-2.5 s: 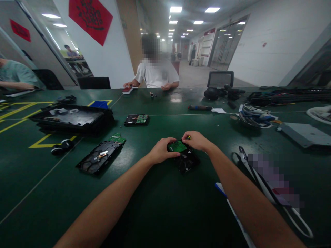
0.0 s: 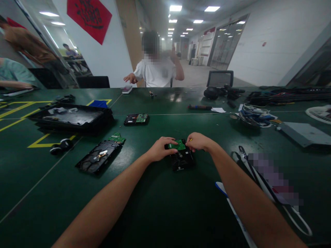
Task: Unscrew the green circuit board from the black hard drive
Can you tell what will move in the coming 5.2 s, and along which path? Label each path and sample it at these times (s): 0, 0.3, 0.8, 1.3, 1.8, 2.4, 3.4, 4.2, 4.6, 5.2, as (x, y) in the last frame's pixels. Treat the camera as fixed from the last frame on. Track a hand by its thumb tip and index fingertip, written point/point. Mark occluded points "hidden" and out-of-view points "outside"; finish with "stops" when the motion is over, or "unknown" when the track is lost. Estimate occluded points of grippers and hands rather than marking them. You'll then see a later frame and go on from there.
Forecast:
yellow and black screwdriver: (189, 141) (198, 137) (191, 124) (188, 123) (186, 123) (185, 123) (183, 126) stops
right hand: (187, 145)/(188, 148) (191, 134)/(190, 129) (188, 124)/(189, 116) (188, 124)/(189, 112) (186, 124)/(188, 112) (184, 124)/(186, 113) (182, 127)/(182, 116) (183, 126)/(184, 115) (181, 127)/(183, 116) (182, 126)/(181, 118)

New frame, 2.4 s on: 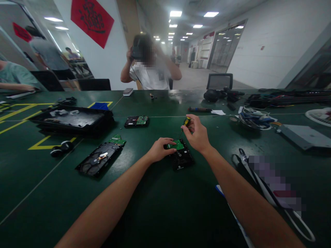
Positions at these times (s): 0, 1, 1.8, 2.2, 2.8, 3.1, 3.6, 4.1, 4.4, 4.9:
right hand: (184, 127)/(186, 115) (182, 130)/(183, 119) (183, 129)/(184, 118) (181, 130)/(183, 119) stops

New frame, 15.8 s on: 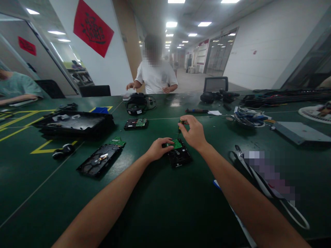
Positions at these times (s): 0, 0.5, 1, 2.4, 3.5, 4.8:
left hand: (173, 147)/(174, 143) (173, 147)/(174, 143) (173, 147)/(174, 143) (173, 147)/(174, 143) (173, 147)/(174, 143) (173, 147)/(165, 148)

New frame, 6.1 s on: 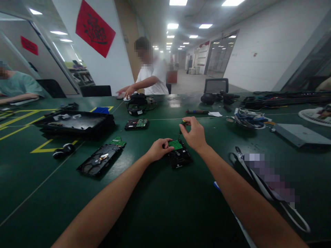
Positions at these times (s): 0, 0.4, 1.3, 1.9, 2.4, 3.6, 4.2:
yellow and black screwdriver: (182, 127) (182, 127) (181, 128) (182, 128) (180, 130) (177, 133) (180, 133)
right hand: (182, 125)/(182, 120) (182, 124)/(182, 120) (181, 125)/(182, 122) (179, 124)/(179, 123) (179, 123)/(181, 126) (178, 124)/(173, 126) (179, 124)/(176, 127)

